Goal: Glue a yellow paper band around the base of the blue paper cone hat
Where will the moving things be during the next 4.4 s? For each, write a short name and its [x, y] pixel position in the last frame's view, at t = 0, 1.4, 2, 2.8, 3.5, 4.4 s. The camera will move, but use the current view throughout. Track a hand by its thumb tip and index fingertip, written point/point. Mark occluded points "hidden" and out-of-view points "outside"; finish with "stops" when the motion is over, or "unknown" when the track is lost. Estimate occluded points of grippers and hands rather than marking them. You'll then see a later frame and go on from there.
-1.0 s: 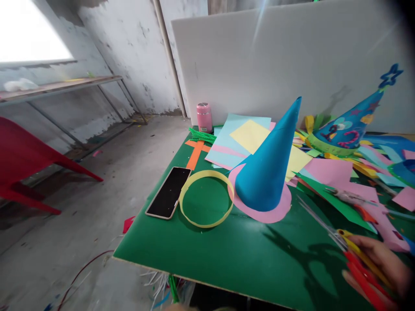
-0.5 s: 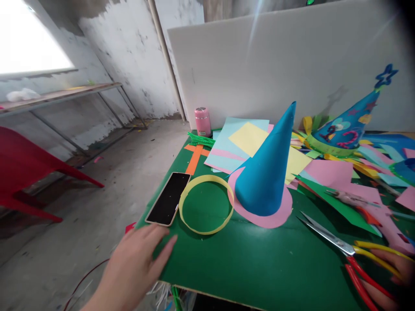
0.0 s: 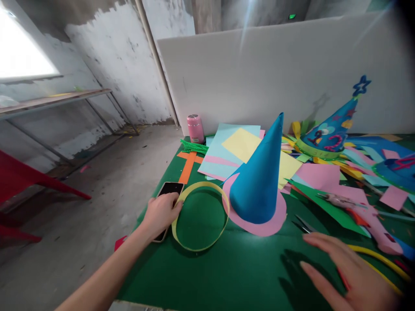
scissors with red and yellow handles: [327, 246] [346, 254] [346, 254] [346, 254] [341, 253] [322, 230]
yellow paper band: [201, 217] [259, 167] [253, 197] [231, 223] [229, 226] [241, 231]
blue paper cone hat with pink brim: [259, 183] [259, 183] [259, 183] [242, 194] [234, 198] [242, 195]
left hand: [183, 200]/[175, 211] [227, 138]/[231, 129] [232, 194]/[229, 166] [229, 237]/[211, 191] [231, 244]/[207, 201] [232, 262]/[212, 211]
right hand: [310, 265]/[307, 241] [328, 137]/[309, 130] [267, 176]/[266, 172] [250, 208]/[248, 166] [373, 291]/[369, 259] [301, 242]/[301, 214]

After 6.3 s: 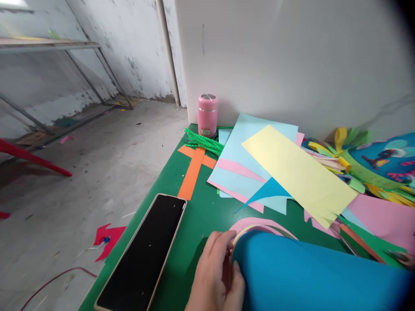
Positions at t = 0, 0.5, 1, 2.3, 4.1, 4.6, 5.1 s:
yellow paper band: [243, 232] [247, 234] outside outside outside outside [329, 275]
blue paper cone hat with pink brim: [308, 275] [315, 277] [350, 291] [304, 221] [278, 238] [261, 269] [279, 299]

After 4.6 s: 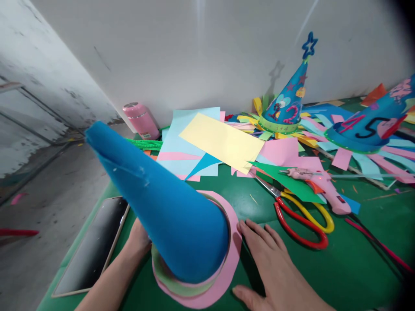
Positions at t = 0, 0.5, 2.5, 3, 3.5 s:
yellow paper band: [190, 263] [219, 203] [204, 268] [198, 272] [191, 282]
blue paper cone hat with pink brim: [170, 218] [165, 226] [219, 195] [202, 198] [217, 201]
right hand: [238, 287]/[238, 224] [254, 244]/[235, 216] [236, 213]/[229, 195] [242, 254]/[235, 228] [244, 268]/[230, 260]

